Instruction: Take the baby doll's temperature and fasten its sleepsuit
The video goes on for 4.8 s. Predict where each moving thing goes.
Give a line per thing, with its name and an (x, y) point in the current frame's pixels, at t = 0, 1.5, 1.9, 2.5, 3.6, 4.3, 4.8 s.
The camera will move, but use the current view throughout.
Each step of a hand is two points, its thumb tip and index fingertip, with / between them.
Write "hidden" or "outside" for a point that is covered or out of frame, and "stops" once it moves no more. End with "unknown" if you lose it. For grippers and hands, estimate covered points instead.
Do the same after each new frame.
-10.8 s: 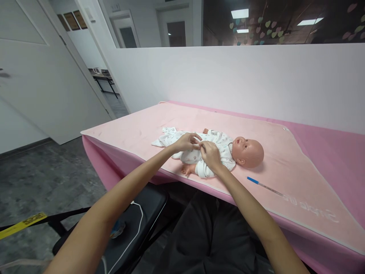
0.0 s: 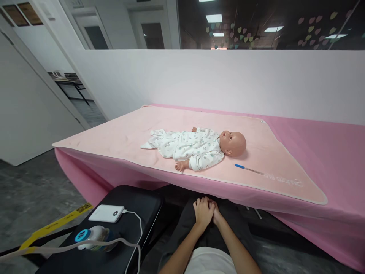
thin pen-like thermometer with blue cap: (249, 169) (249, 169) (249, 169) (249, 169) (247, 164) (234, 132) (223, 135)
right hand: (210, 199)/(207, 202) (204, 195)/(202, 195) (204, 196)/(202, 197) unknown

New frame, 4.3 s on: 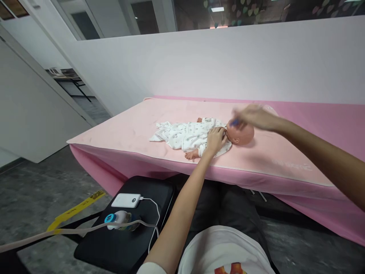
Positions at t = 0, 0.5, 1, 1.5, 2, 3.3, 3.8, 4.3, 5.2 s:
thin pen-like thermometer with blue cap: (244, 119) (234, 122) (221, 126) (236, 112) (252, 155) (254, 153) stops
left hand: (225, 135)/(226, 133) (226, 135)/(226, 133) (220, 132)/(220, 130) (221, 133)/(220, 132) (221, 132)/(222, 131) (216, 131)/(218, 131) (217, 130)/(219, 131) (210, 133)/(212, 131) (209, 134)/(212, 132)

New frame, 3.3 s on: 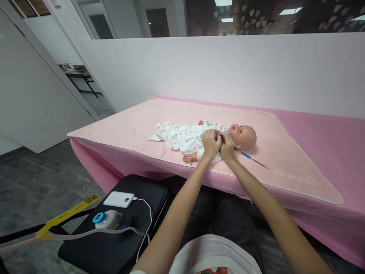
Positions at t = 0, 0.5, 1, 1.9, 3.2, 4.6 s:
left hand: (217, 135)/(219, 135) (218, 134)/(220, 135) (210, 136)/(213, 134) stops
right hand: (220, 136)/(216, 133) (222, 135)/(218, 133) (225, 136)/(220, 133) (218, 143)/(213, 140) (217, 138)/(213, 136) (216, 138)/(214, 137)

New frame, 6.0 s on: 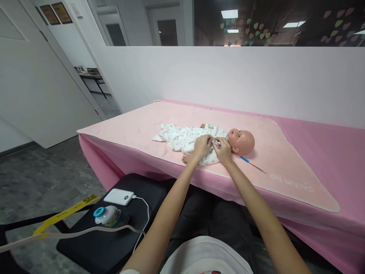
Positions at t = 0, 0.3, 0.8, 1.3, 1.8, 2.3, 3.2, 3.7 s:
left hand: (210, 139)/(213, 141) (211, 139)/(212, 140) (211, 139)/(212, 140) (201, 141)/(206, 140) (198, 143)/(201, 143) (198, 143)/(201, 142) (198, 143)/(200, 143) (210, 134)/(211, 135)
right hand: (214, 142)/(213, 140) (214, 141)/(214, 140) (214, 140)/(213, 143) (214, 140)/(213, 143) (215, 140)/(214, 143) (215, 140)/(213, 143) (217, 142)/(215, 142) (248, 158)/(246, 159)

